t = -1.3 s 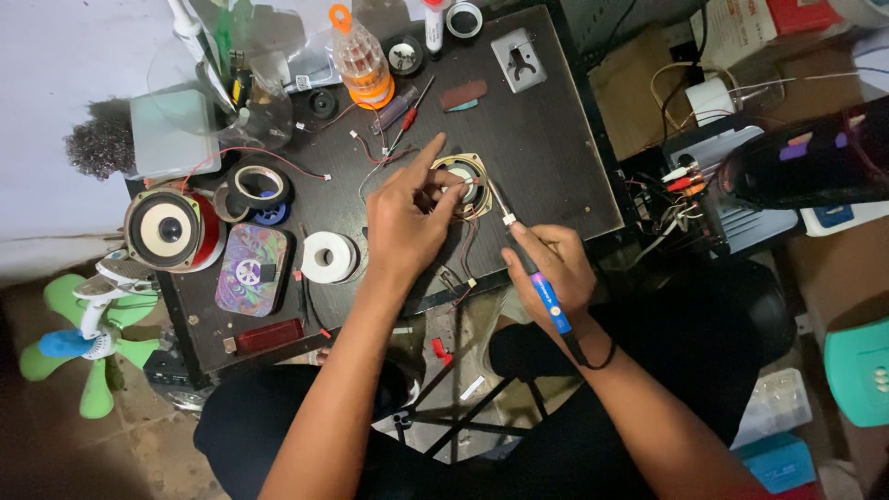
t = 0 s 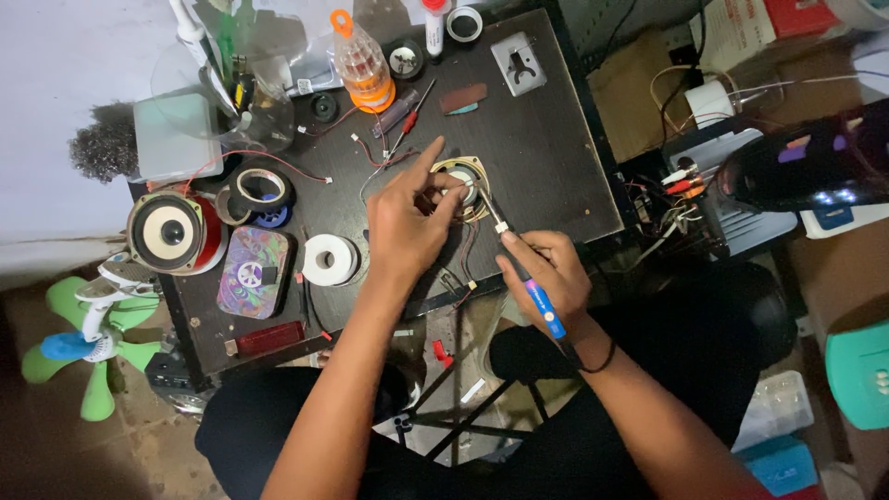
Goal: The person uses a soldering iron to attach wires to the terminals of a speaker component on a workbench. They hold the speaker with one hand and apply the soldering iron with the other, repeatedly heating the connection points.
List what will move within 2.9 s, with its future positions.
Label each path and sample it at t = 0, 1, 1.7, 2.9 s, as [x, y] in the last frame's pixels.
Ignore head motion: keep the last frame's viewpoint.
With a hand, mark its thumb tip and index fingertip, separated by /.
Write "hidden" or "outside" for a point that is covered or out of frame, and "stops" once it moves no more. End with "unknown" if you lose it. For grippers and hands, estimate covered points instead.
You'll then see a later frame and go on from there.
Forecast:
right hand: [502, 259]/[504, 234] [499, 257]/[500, 236] [501, 259]/[498, 238] [517, 245]/[526, 223]

